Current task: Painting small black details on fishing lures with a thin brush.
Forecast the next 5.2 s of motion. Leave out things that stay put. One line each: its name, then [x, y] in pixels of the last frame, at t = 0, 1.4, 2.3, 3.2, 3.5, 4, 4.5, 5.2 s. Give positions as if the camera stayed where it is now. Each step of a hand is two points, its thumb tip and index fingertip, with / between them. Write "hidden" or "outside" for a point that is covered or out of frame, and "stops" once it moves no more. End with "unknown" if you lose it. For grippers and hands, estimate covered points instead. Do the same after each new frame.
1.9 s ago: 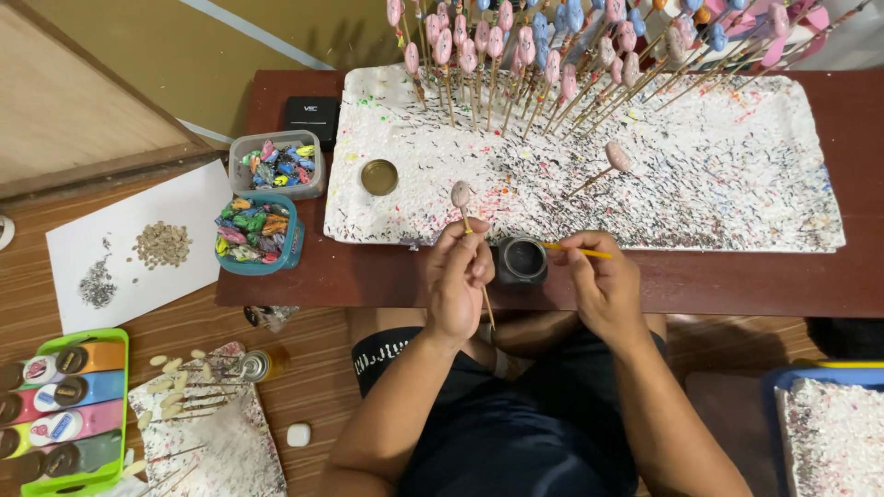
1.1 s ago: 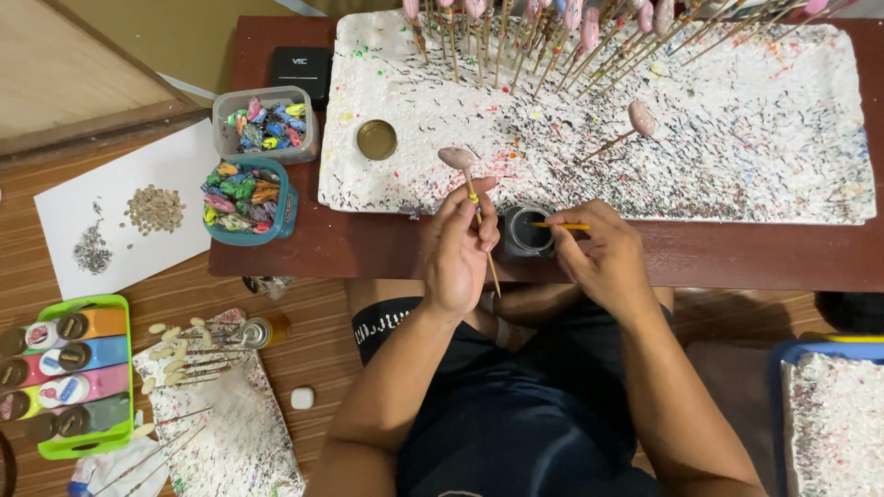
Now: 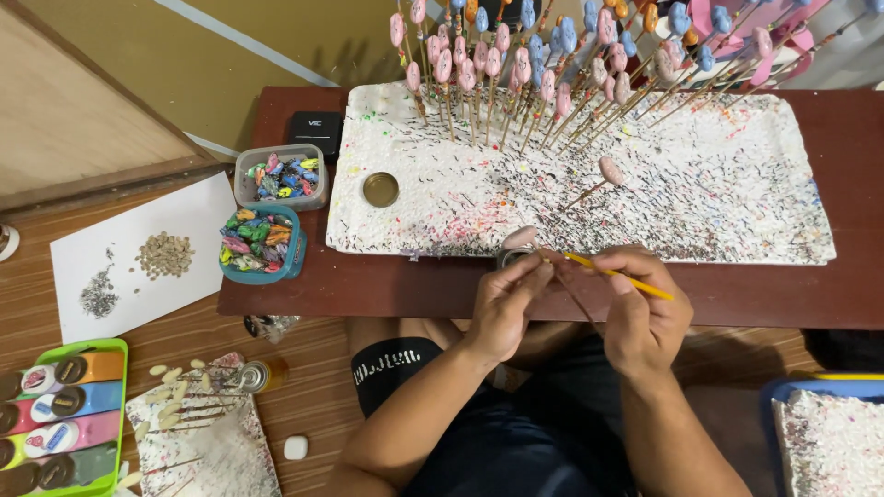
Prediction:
thin yellow paintbrush: [617, 276] [603, 277] [597, 278] [606, 276] [589, 285] [605, 293] [688, 164] [664, 128]
pale pink lure on a stick with yellow bead: [519, 239] [536, 248] [540, 249] [539, 251] [538, 250] [574, 223] [762, 104] [728, 70]
pale pink lure on a wooden stick: [610, 170] [610, 170] [610, 170] [610, 170] [610, 170] [610, 170] [610, 170] [575, 172]
left hand: [542, 271]/[559, 258] [560, 283]/[582, 269] [564, 282]/[583, 269] [563, 283]/[584, 268] [562, 284]/[580, 269] [570, 270]/[575, 256] [574, 208]/[582, 188] [568, 204]/[576, 199]
right hand: [622, 276]/[606, 262] [595, 272]/[590, 264] [587, 270]/[587, 265] [596, 263]/[595, 259] [577, 275]/[578, 270] [585, 299]/[596, 283] [673, 161]/[679, 155] [653, 122]/[656, 116]

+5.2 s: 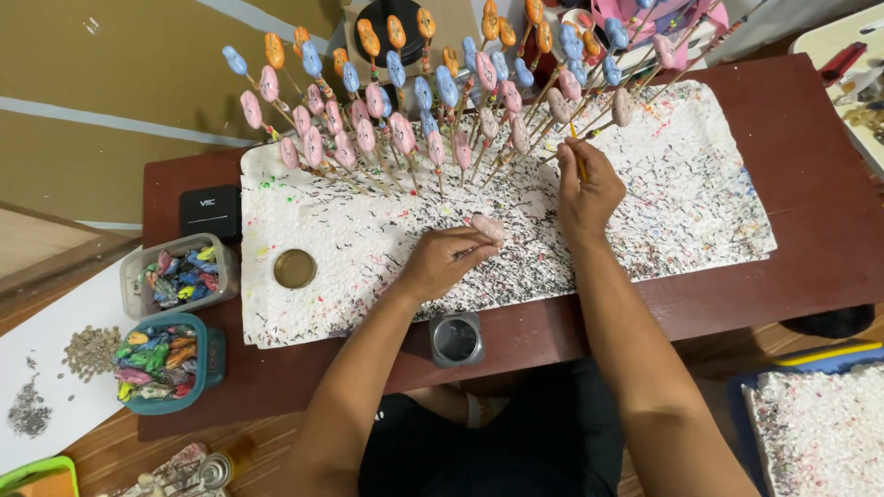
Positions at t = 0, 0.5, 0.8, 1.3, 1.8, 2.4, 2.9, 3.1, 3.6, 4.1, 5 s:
thin yellow paintbrush: [577, 152] [566, 152] [562, 160] [569, 170] [501, 336] [467, 343] [528, 390] [497, 441] [498, 434] [497, 434] [498, 452]
pale pink lure on a stick with yellow bead: [622, 106] [602, 97] [595, 103] [578, 124] stops
pale pink lure on a wooden stick: [488, 226] [483, 231] [460, 218] [357, 229] [367, 262] [359, 310] [409, 376] [422, 393] [431, 409] [435, 409] [438, 408]
left hand: [491, 253]/[499, 246] [491, 255]/[495, 246] [483, 250]/[488, 245] [388, 318]/[396, 312] [384, 332]/[395, 301] [374, 349]/[397, 332] [406, 390]/[427, 386] [420, 398]/[438, 394] [422, 413]/[440, 405] stops
right hand: [565, 148]/[568, 141] [553, 147]/[557, 143] [548, 152]/[552, 146] [549, 163]/[562, 152] [507, 333]/[489, 328] [468, 347]/[463, 339] [553, 389]/[521, 382] [470, 441]/[464, 428] [472, 431]/[466, 431] [468, 426]/[464, 425] [468, 442]/[464, 439]

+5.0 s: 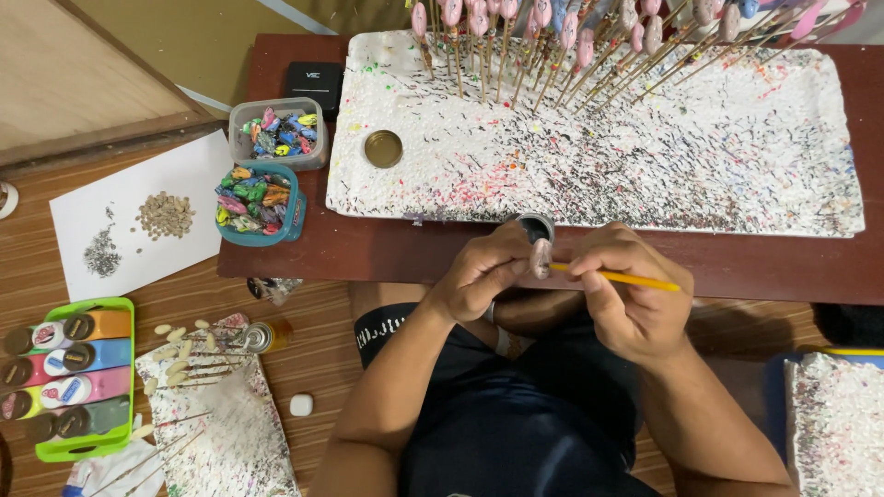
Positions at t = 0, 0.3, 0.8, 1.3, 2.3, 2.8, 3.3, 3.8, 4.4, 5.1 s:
thin yellow paintbrush: [615, 276] [613, 285] [586, 231] [572, 233] [577, 228] [600, 243] [595, 249] [602, 252] [608, 231] [565, 235]
pale pink lure on a wooden stick: [541, 258] [541, 257] [478, 171] [470, 147] [489, 162] [529, 215] [533, 218] [537, 218] [461, 175] [455, 167]
left hand: [521, 271]/[536, 266] [522, 267]/[537, 263] [476, 208]/[503, 194] [467, 198]/[489, 179] [490, 216]/[506, 192] [557, 258]/[574, 249] [562, 261]/[577, 252] [563, 263]/[578, 256] [484, 221]/[495, 213] [463, 215]/[484, 198]
right hand: [587, 265]/[581, 265] [587, 273]/[580, 273] [582, 227]/[575, 224] [566, 232]/[569, 227] [580, 228]/[575, 221] [578, 237]/[580, 228] [575, 241]/[576, 232] [580, 242]/[582, 235] [605, 227]/[587, 222] [559, 239]/[557, 231]

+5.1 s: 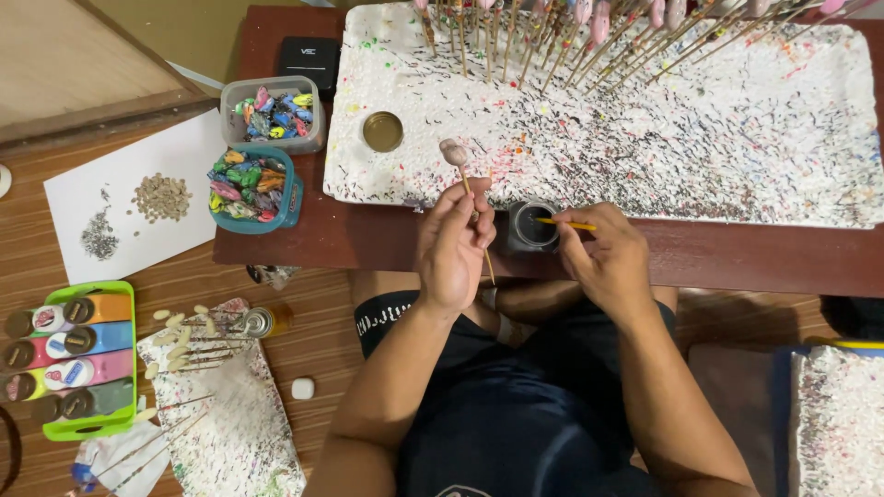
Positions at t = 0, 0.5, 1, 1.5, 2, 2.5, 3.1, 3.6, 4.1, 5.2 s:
thin yellow paintbrush: [568, 224] [561, 226] [589, 221] [667, 233] [636, 250] [625, 251] [638, 244] [594, 265] [621, 248] [748, 55]
pale pink lure on a wooden stick: [453, 152] [464, 154] [476, 156] [534, 178] [554, 207] [556, 212] [556, 213] [560, 208] [572, 164] outside
left hand: [462, 202]/[484, 185] [471, 204]/[494, 186] [480, 206]/[505, 183] [544, 225]/[564, 213] [581, 246]/[605, 233] [585, 249]/[605, 231] [584, 247]/[608, 229] [593, 258]/[603, 250] [584, 218]/[590, 205] [528, 139]/[526, 132]
right hand: [561, 227]/[560, 219] [556, 233]/[551, 222] [591, 223]/[583, 218] [684, 236]/[660, 221] [620, 241]/[616, 232] [607, 239]/[612, 232] [623, 233]/[623, 225] [576, 251]/[577, 245] [597, 245]/[608, 230] [737, 45]/[747, 41]

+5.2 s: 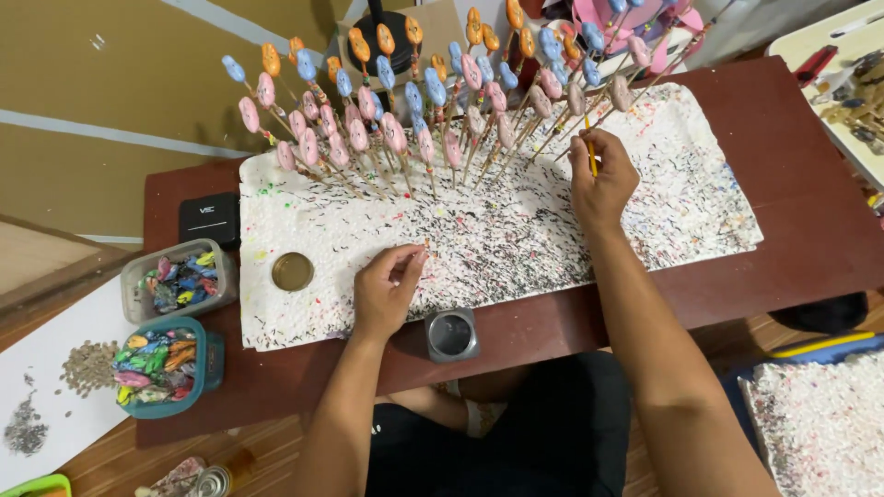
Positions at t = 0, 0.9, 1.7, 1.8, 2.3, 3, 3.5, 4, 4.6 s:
thin yellow paintbrush: [590, 146] [578, 156] [566, 160] [567, 160] [583, 181] outside outside outside hidden
pale pink lure on a wooden stick: [620, 92] [607, 108] [584, 102] [586, 100] [587, 111] stops
pale pink lure on a stick with dark beads: hidden hidden hidden hidden hidden outside outside outside [803, 374]
left hand: [422, 258]/[420, 250] [420, 260]/[422, 253] [421, 260]/[422, 253] [421, 259]/[421, 253] [424, 255]/[422, 252] [730, 399]/[736, 378] outside/[820, 470] [782, 496]/[799, 462] [769, 446]/[777, 411]
right hand: [578, 140]/[585, 135] [565, 147]/[569, 144] [553, 149]/[559, 147] [555, 147]/[560, 145] [569, 176]/[579, 167] outside outside outside [734, 416]/[751, 419]

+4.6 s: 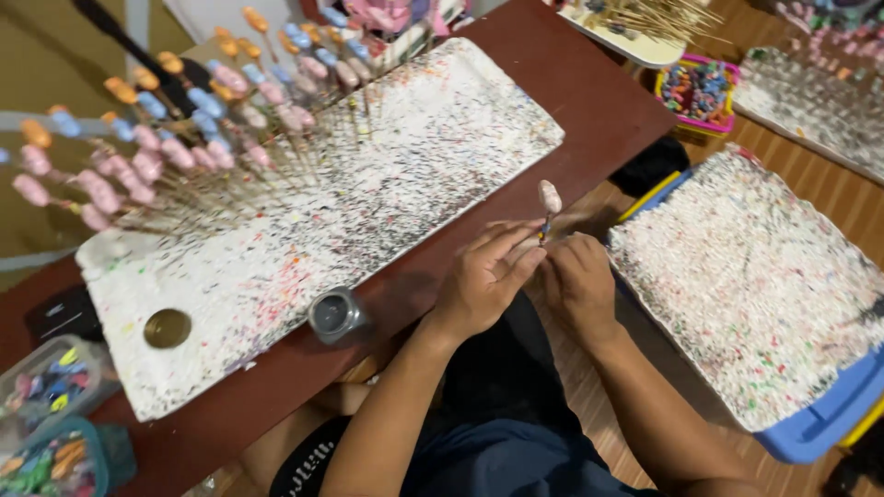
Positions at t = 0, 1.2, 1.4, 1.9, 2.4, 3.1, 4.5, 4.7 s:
thin yellow paintbrush: hidden [327, 318] [322, 320] [356, 294] [306, 312] [303, 321] [305, 323] [296, 320]
pale pink lure on a stick with dark beads: [550, 196] [184, 301] [196, 295] [207, 304] [256, 330] [283, 337] [286, 343] [290, 341]
left hand: [538, 254]/[539, 229] [201, 330]/[212, 300] [209, 325]/[226, 299] [211, 335]/[230, 312] [246, 353]/[267, 340] [267, 357]/[288, 337] [268, 363]/[292, 338] [273, 360]/[293, 336]
right hand: [538, 254]/[545, 249] [327, 323]/[322, 320] [322, 328]/[311, 321] [359, 284]/[351, 289] [295, 319]/[279, 318] [281, 334]/[277, 335] [280, 334]/[275, 334] [272, 333]/[265, 332]

